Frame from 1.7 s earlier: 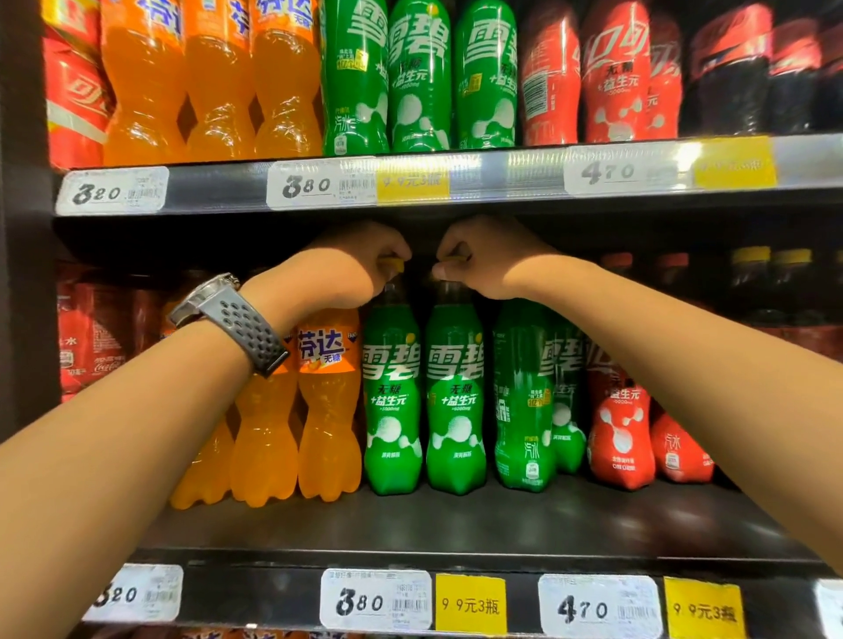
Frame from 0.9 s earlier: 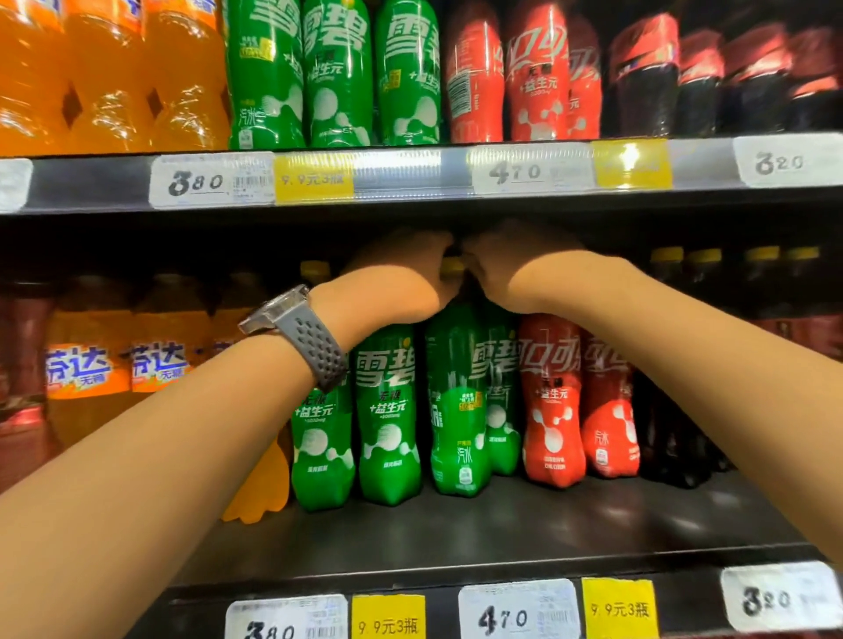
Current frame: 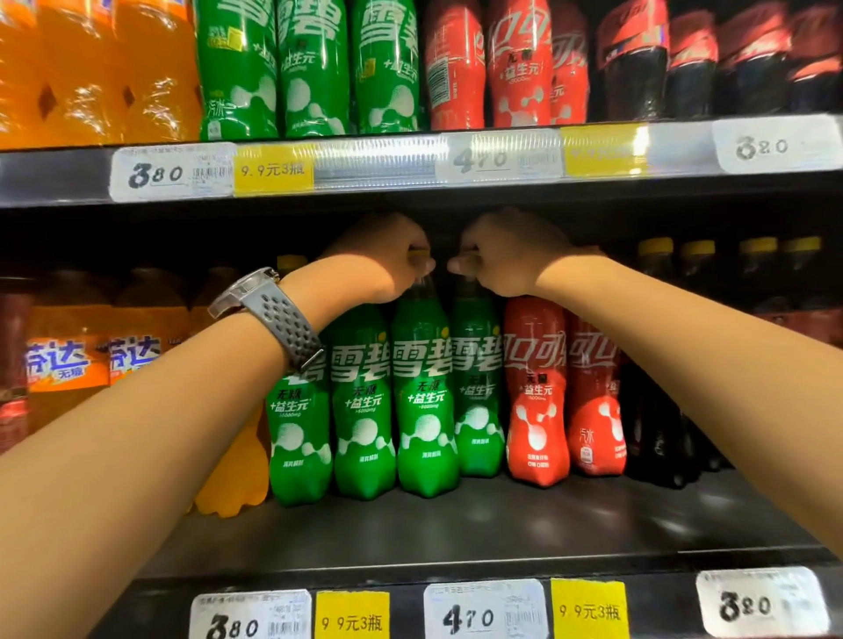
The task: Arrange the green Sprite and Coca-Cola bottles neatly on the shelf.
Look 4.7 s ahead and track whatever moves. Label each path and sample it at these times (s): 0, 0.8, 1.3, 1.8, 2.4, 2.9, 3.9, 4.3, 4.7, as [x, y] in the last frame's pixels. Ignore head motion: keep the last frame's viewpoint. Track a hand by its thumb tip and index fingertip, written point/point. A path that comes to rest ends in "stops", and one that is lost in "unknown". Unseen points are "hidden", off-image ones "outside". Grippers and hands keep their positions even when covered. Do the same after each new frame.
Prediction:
green Sprite bottle: [477, 375] [488, 400] stops
red Coca-Cola bottle: [595, 382] [595, 382] [614, 367] [613, 370] [654, 395] stops
dark Coca-Cola bottle: [663, 393] [663, 393] [663, 393] [663, 393] [698, 370] [723, 365] outside stops
dark Coca-Cola bottle: hidden [716, 378] [716, 378] [716, 378] [738, 364] [771, 355] outside stops
dark Coca-Cola bottle: hidden [769, 381] [769, 381] [769, 381] [769, 381] [769, 381] [772, 359] [761, 359] [755, 358]
dark Coca-Cola bottle: hidden hidden [826, 381] [826, 381] [826, 381] [826, 381] [828, 354] stops
left hand: [430, 260]/[425, 265] [497, 254]/[492, 231] [562, 279]/[547, 236] [583, 266]/[575, 222] [687, 241]/[682, 233] [670, 248]/[657, 249] [770, 247]/[771, 237] [757, 250]/[746, 252] [759, 246]/[732, 251]
right hand: [446, 262]/[466, 263] [508, 232]/[513, 249] [574, 257]/[571, 250] [583, 242]/[578, 243] [682, 243]/[687, 255] [680, 247]/[694, 255] [807, 251]/[791, 254] [792, 248]/[798, 251] [789, 246]/[792, 249]

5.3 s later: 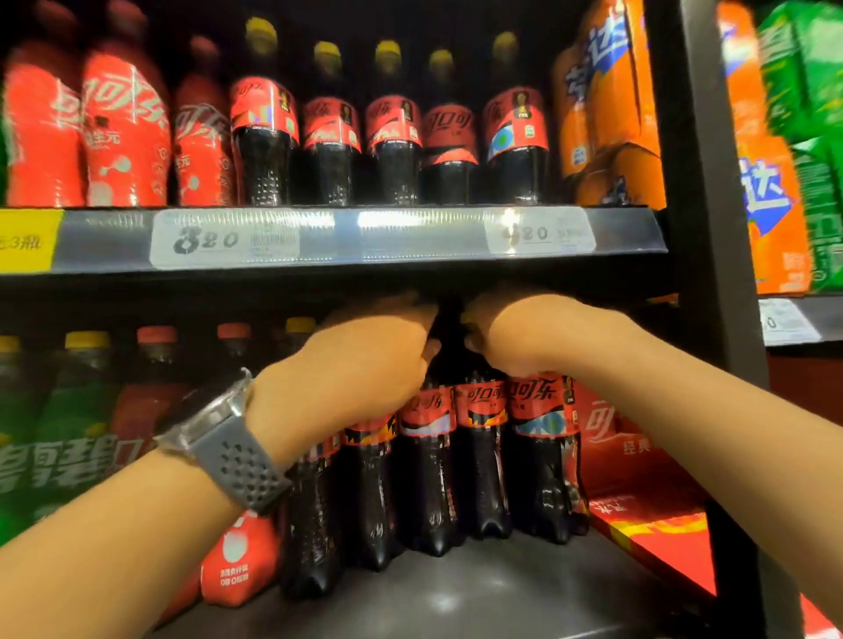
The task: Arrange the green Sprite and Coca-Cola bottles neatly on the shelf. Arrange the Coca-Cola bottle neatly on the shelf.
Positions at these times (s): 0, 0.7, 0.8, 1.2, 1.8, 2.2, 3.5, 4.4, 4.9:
large dark Coca-Cola bottle: [515, 132] [515, 132] [515, 132] [515, 132] [515, 144] [511, 145] [441, 188] stops
dark Coca-Cola bottle: [394, 134] [394, 134] [394, 134] [394, 134] [395, 153] [395, 163] [442, 190] stops
red Coca-Cola bottle: [204, 134] [204, 134] [204, 134] [204, 134] [204, 134] [204, 134] [204, 134] [191, 146] [196, 144]
left hand: [441, 337]/[442, 311] [353, 40]/[368, 66] [303, 17]/[319, 32] [269, 27]/[277, 12] [397, 37]/outside [410, 81]/[399, 22] [361, 80]/[339, 39] [214, 37]/[214, 20] [192, 14]/[202, 16]
right hand: [471, 339]/[473, 333] [550, 11]/[546, 59] [553, 4]/[544, 39] [509, 26]/[519, 9] [470, 97]/[521, 75] [501, 96]/[524, 93] [366, 117]/[402, 100] [236, 69]/[281, 36] [249, 66]/[275, 42]

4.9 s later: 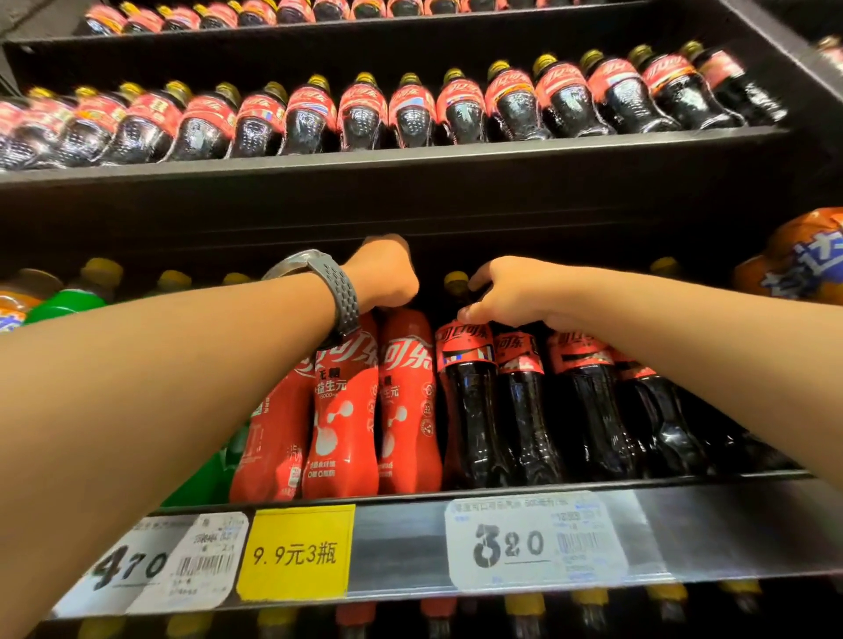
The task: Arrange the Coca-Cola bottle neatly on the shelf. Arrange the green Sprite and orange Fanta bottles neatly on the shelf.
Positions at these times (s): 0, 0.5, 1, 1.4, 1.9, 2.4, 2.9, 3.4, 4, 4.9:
red Coca-Cola bottle: [407, 389] [407, 386] [401, 414] [401, 414] [401, 414] [401, 414] [401, 414] [401, 414] [401, 414] hidden
red Coca-Cola bottle: [274, 435] [274, 435] [281, 400] [274, 401] [267, 402] [250, 418] stops
green Sprite bottle: [52, 440] [52, 440] [52, 440] [52, 440] [52, 440] [52, 440] [46, 407] [86, 404] [123, 408] [123, 408]
green Sprite bottle: hidden hidden hidden hidden hidden [8, 418] [8, 418] [8, 418] [36, 406] [73, 406]
left hand: [401, 280]/[404, 279] [419, 268]/[410, 260] [313, 308]/[301, 289] [318, 300]/[309, 278] [321, 315]/[307, 279] [276, 289]/[292, 255] [163, 294]/[183, 262] [170, 291]/[186, 255] [109, 291]/[138, 262] outside
right hand: [452, 316]/[466, 292] [449, 280]/[467, 261] [298, 320]/[360, 261] [314, 341]/[338, 269] [316, 339]/[340, 272] [302, 299]/[337, 262] [189, 326]/[228, 273] [144, 335]/[225, 273] [42, 330]/[126, 260] outside/[23, 253]

